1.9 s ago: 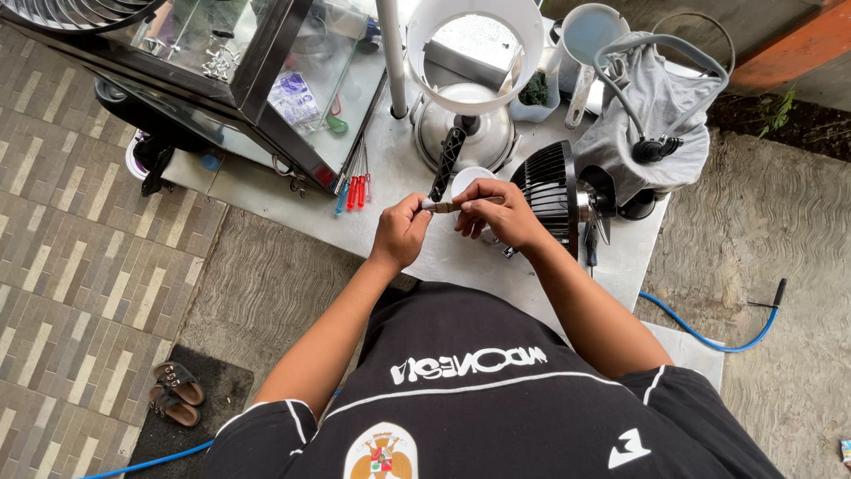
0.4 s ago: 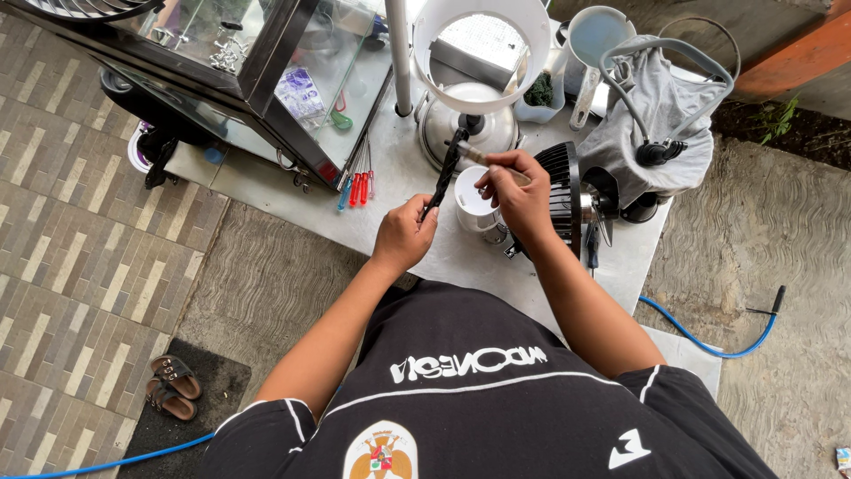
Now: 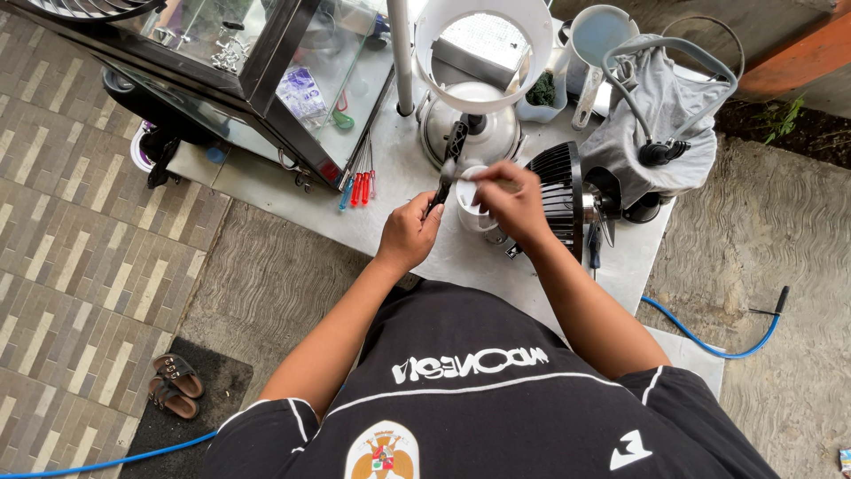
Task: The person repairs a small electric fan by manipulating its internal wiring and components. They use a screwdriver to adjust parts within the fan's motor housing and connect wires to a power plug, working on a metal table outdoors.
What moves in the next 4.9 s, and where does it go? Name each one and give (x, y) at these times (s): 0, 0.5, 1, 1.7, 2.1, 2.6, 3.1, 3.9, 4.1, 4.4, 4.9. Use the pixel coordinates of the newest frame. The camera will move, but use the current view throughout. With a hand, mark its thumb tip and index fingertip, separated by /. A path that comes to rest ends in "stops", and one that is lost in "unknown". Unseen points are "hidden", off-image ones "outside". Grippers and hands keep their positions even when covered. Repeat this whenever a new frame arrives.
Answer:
small wooden-handled brush: (484, 181) (470, 192) (467, 204) (468, 205) (479, 189) (477, 183) (470, 169) (427, 152) (379, 187) (434, 151) (431, 155)
long black plastic bracket: (448, 166) (440, 162) (435, 159) (439, 166) (448, 179) (443, 179) (432, 171) (369, 153) stops
left hand: (440, 207)/(441, 201) (437, 210)/(438, 195) (432, 207)/(430, 186) (427, 198)/(429, 201) (430, 208)/(434, 211) (424, 208)/(425, 208) (414, 202)/(421, 209) (342, 154)/(339, 190) (338, 146)/(332, 185) stops
right hand: (484, 187)/(474, 180) (478, 197)/(466, 195) (467, 209)/(455, 209) (466, 212)/(456, 210) (480, 194)/(471, 190) (475, 184)/(470, 182) (469, 178)/(462, 170) (420, 159)/(421, 139) (381, 184)/(374, 175) (430, 152)/(431, 137) (428, 156)/(424, 145)

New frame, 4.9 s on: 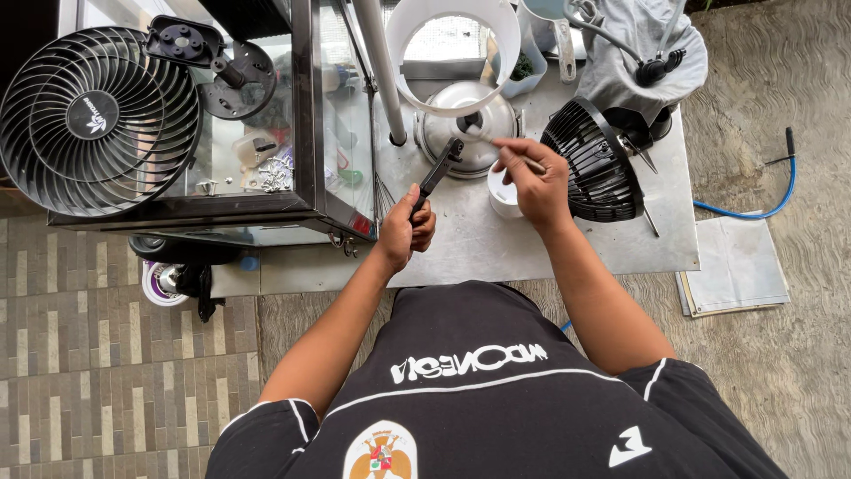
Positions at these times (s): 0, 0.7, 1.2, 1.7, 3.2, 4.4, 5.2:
small wooden-handled brush: (507, 150) (500, 163) (490, 182) (492, 166) (466, 204) (420, 207) (420, 207)
long black plastic bracket: (435, 174) (444, 175) (442, 174) (431, 172) (414, 185) (648, 122) (689, 110)
left hand: (411, 184)/(411, 219) (421, 187)/(416, 221) (417, 185)/(416, 220) (409, 181)/(416, 218) (403, 199)/(432, 216) (523, 201)/(514, 201) (621, 166)/(578, 128)
right hand: (504, 152)/(495, 145) (501, 163)/(489, 162) (488, 184)/(477, 183) (489, 171)/(476, 166) (464, 220)/(454, 199) (644, 136)/(629, 120) (689, 110)/(719, 68)

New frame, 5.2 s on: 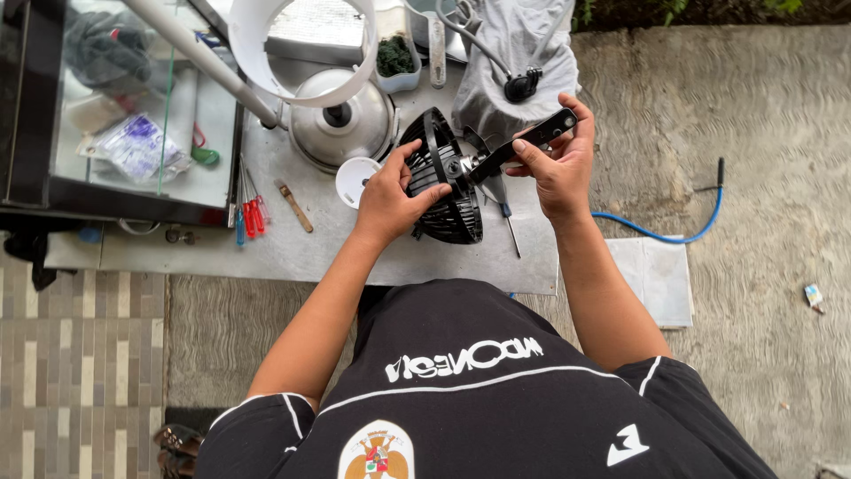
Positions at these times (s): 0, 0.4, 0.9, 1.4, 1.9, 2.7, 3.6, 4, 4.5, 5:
long black plastic bracket: (524, 144) (491, 148) (477, 153) (477, 165) (492, 185) (525, 207) hidden hidden hidden hidden
black fan head with half cage and blades: (444, 177) (461, 182) (459, 183) (458, 181) (468, 194) (490, 204) stops
screwdriver with dark grey handle: (508, 218) (508, 218) (508, 218) (508, 218) (508, 218) (508, 218) hidden hidden (568, 170) (593, 162)
left hand: (449, 193)/(416, 146) (454, 219)/(411, 162) (445, 212)/(407, 163) (439, 204)/(405, 165) (455, 221)/(419, 176) (476, 249)/(434, 184) (525, 175)/(526, 163) (523, 179)/(522, 172) (518, 179)/(525, 159) (525, 185)/(526, 173)
right hand: (520, 144)/(558, 102) (486, 156)/(510, 110) (476, 159)/(491, 139) (464, 172)/(480, 156) (488, 199)/(496, 182) (505, 216)/(516, 200) (515, 223)/(521, 202) (527, 202)/(529, 186) (574, 166)/(577, 167) (611, 160)/(618, 147)

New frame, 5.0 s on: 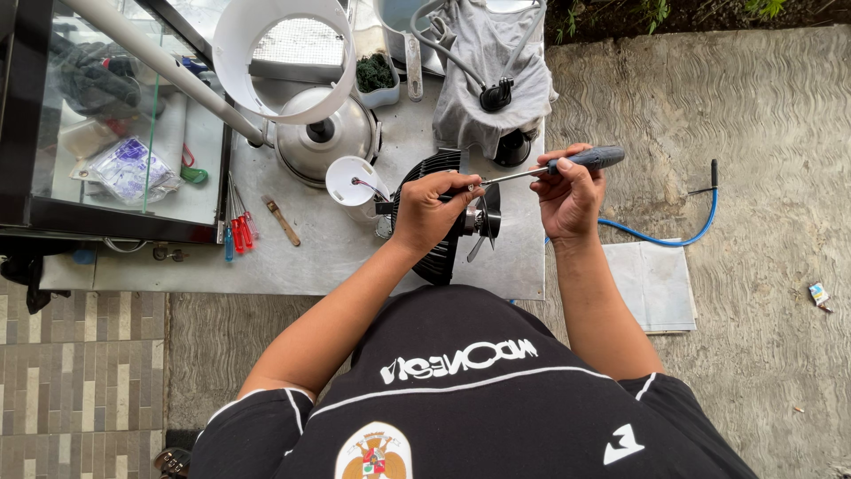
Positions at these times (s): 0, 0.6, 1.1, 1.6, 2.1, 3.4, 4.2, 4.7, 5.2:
screwdriver with dark grey handle: (553, 166) (555, 175) (551, 178) (528, 189) (491, 195) (475, 182) (474, 197) (476, 187) (476, 184)
left hand: (480, 192)/(480, 181) (482, 191)/(482, 175) (485, 192)/(484, 175) (450, 180)/(463, 156) (446, 180)/(462, 159) (450, 181)/(465, 152) (450, 185)/(466, 184) stops
right hand: (564, 162)/(570, 150) (550, 176)/(569, 155) (535, 181)/(553, 165) (508, 193)/(523, 178) (463, 206)/(479, 188) (461, 203)/(481, 151) (465, 211)/(465, 176) (478, 190)/(467, 163) (465, 195)/(470, 160)

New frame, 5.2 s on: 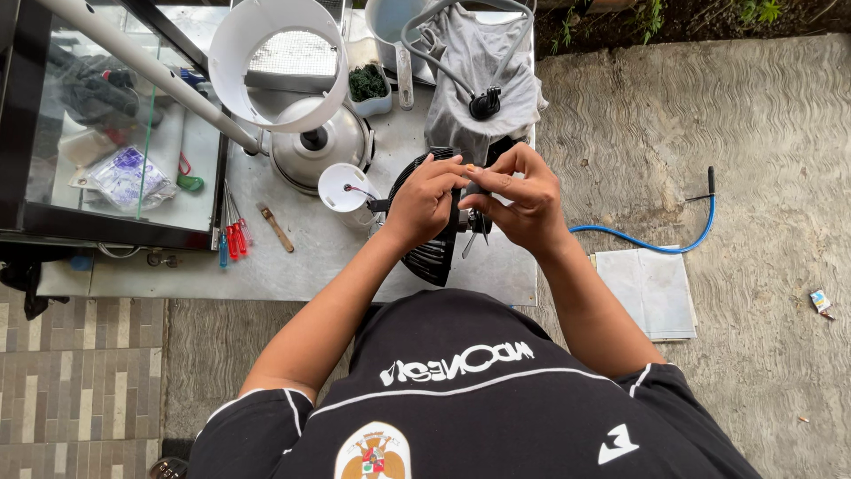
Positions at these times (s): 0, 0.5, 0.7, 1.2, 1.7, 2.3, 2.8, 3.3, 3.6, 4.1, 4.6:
right hand: (463, 201)/(468, 166) (471, 196)/(462, 173) (458, 209)/(455, 177) (466, 200)/(458, 171) (459, 213)/(454, 175) (456, 211)/(454, 179) (458, 211)/(456, 173) (465, 205)/(454, 175) (458, 210)/(449, 182) (465, 205)/(460, 171) (463, 212)/(464, 176)

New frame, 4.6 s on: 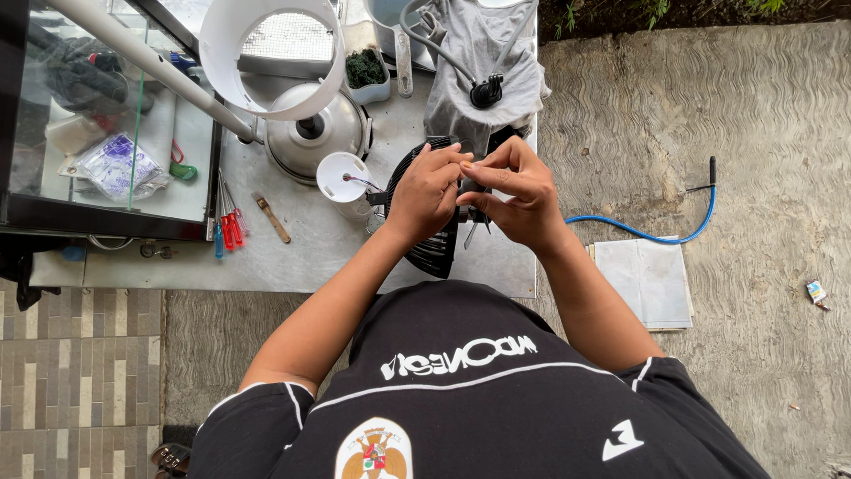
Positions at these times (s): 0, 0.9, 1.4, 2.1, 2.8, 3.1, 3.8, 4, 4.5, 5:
screwdriver with dark grey handle: (469, 185) (459, 187) (456, 184) (459, 184) (496, 169) (547, 150) hidden hidden hidden hidden
left hand: (452, 179)/(466, 172) (444, 175)/(460, 167) (442, 174)/(459, 165) (445, 176)/(458, 165) (442, 180)/(461, 175) (432, 180)/(451, 176) (428, 178)/(446, 174) (424, 176)/(432, 145) (419, 175)/(432, 149) (424, 176)/(436, 151)
right hand: (462, 202)/(463, 166) (453, 205)/(450, 170) (455, 199)/(445, 169) (452, 195)/(450, 168) (504, 176)/(531, 145) (592, 143)/(609, 137) (489, 180)/(486, 169) (480, 188)/(473, 166) (504, 174)/(493, 178) (491, 184)/(482, 174)

